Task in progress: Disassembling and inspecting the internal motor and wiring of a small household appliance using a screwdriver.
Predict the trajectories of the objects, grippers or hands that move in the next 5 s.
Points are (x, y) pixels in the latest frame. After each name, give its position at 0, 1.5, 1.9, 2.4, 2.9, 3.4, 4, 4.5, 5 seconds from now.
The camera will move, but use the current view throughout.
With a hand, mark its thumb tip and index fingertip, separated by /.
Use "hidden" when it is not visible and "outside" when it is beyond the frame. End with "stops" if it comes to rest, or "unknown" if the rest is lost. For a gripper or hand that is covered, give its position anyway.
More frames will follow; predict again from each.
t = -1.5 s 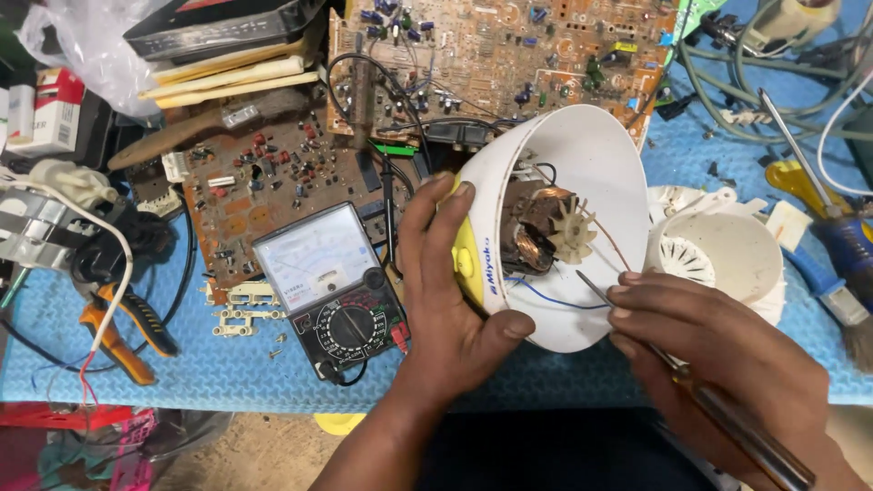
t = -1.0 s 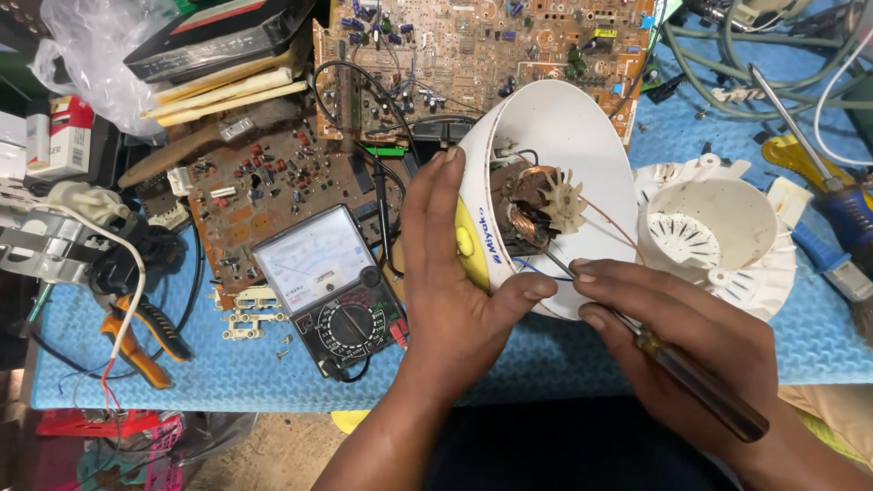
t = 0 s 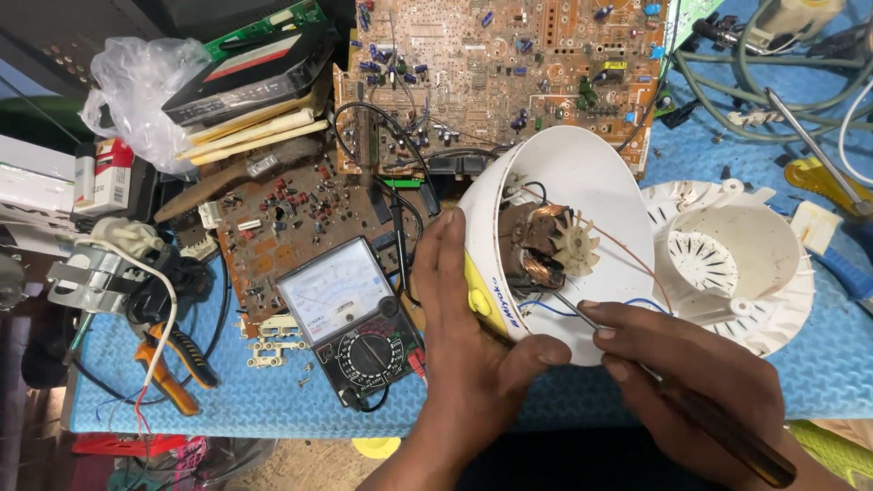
white and yellow Miyako blender base with motor: (554, 245) (547, 231) (547, 231) (550, 232) (547, 234) (546, 235) (545, 235) (543, 235) (537, 228)
screwdriver with amber and black handle: (666, 389) (675, 363) (674, 363) (663, 342) (698, 344) (690, 344) (696, 338) (686, 348) (725, 321)
left hand: (562, 354)/(450, 218) (601, 353)/(474, 221) (602, 353)/(473, 223) (604, 352)/(475, 225) (601, 356)/(476, 226) (604, 355)/(476, 227) (603, 357)/(477, 228) (601, 354)/(475, 225) (595, 351)/(473, 201)
right hand: (611, 364)/(599, 337) (615, 335)/(597, 300) (615, 332)/(596, 296) (610, 324)/(585, 299) (626, 319)/(604, 298) (620, 319)/(600, 295) (624, 316)/(604, 296) (617, 319)/(596, 295) (622, 290)/(646, 287)

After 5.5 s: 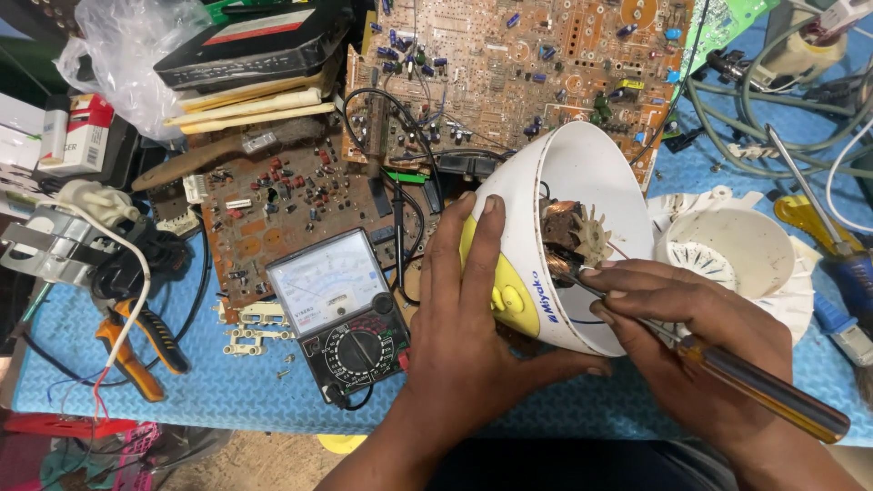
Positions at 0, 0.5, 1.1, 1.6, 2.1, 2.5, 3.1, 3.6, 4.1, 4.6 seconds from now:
screwdriver with amber and black handle: (696, 352) (684, 359) (690, 358) (703, 347) (687, 360) (698, 353) (704, 333) (709, 315) (708, 315) (709, 307)
right hand: (605, 314)/(614, 307) (601, 319)/(604, 316) (607, 320)/(611, 316) (609, 311)/(618, 302) (605, 324)/(607, 315) (601, 312)/(615, 306) (604, 298)/(617, 296) (607, 296)/(624, 289) (603, 293)/(625, 287) (606, 290)/(627, 278)

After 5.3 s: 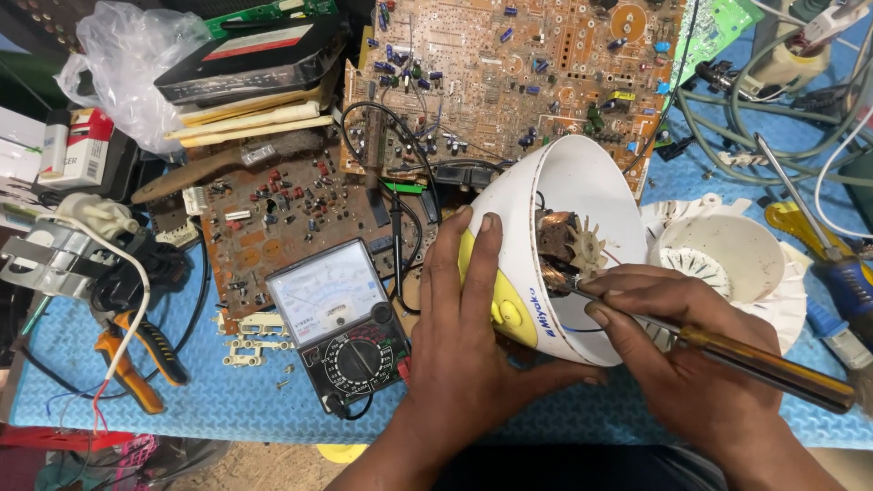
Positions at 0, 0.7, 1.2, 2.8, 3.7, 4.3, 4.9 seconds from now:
white and yellow Miyako blender base with motor: (551, 251) (550, 250) (552, 252) (591, 247) (580, 263) (569, 257) (566, 264)
screwdriver with amber and black handle: (696, 340) (680, 359) (678, 371) hidden hidden hidden hidden
left hand: (597, 375)/(490, 224) (595, 373)/(491, 224) (595, 373)/(493, 224) (584, 354)/(490, 226) (597, 385)/(474, 260) (584, 380)/(466, 258) (593, 382)/(474, 264)
right hand: (598, 311)/(616, 308) (597, 324)/(603, 323) (599, 332)/(602, 329) outside unknown

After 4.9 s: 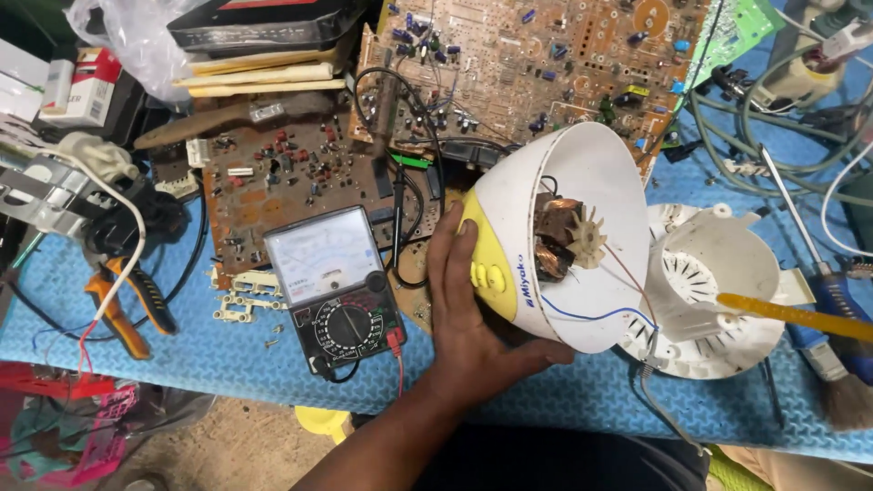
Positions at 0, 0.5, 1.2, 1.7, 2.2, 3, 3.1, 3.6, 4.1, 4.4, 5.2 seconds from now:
yellow utility knife: hidden (736, 298) (607, 312) (596, 316) (604, 310) (603, 308) (602, 308) (602, 307) (604, 306) (604, 306) (604, 293)
left hand: (569, 357)/(466, 231) (572, 356)/(471, 230) (581, 357)/(470, 230) (582, 358)/(473, 229) (587, 357)/(481, 228) stops

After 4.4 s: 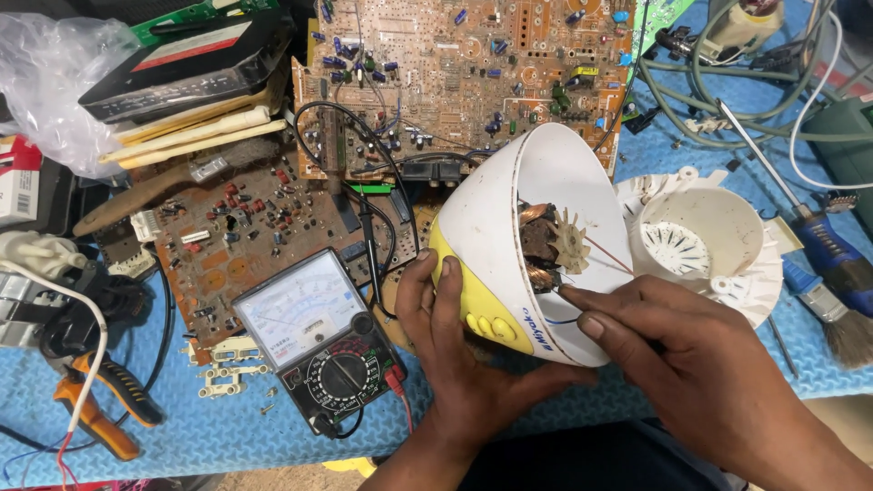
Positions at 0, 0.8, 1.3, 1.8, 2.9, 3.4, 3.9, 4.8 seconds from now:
yellow utility knife: (592, 308) (590, 293) (585, 288) (578, 282) (607, 282) (596, 313) (590, 315) (588, 309)
right hand: (592, 328)/(564, 295) (599, 305)/(589, 313) (599, 301)/(588, 299) (591, 295)/(610, 302) (623, 308)/(601, 275) (615, 341)/(575, 287) (610, 345)/(571, 296) (601, 333)/(567, 285)

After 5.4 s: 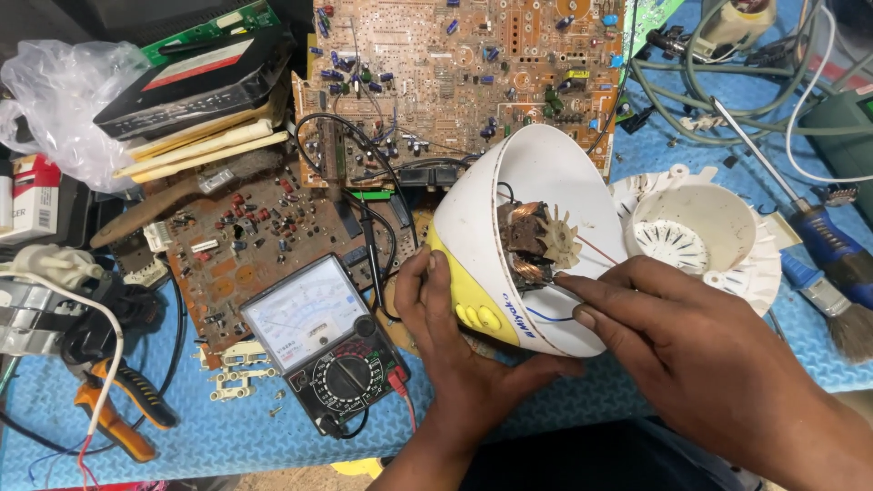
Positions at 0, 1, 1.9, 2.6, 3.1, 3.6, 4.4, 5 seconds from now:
yellow utility knife: (584, 300) (582, 300) (586, 301) (588, 300) (588, 298) (588, 297) (583, 279) (586, 273)
right hand: (594, 323)/(566, 282) (593, 323)/(562, 281) (595, 321)/(569, 289) (596, 322)/(569, 286) (599, 321)/(569, 285) (597, 320)/(569, 282) (605, 298)/(584, 276) (601, 291)/(587, 276)

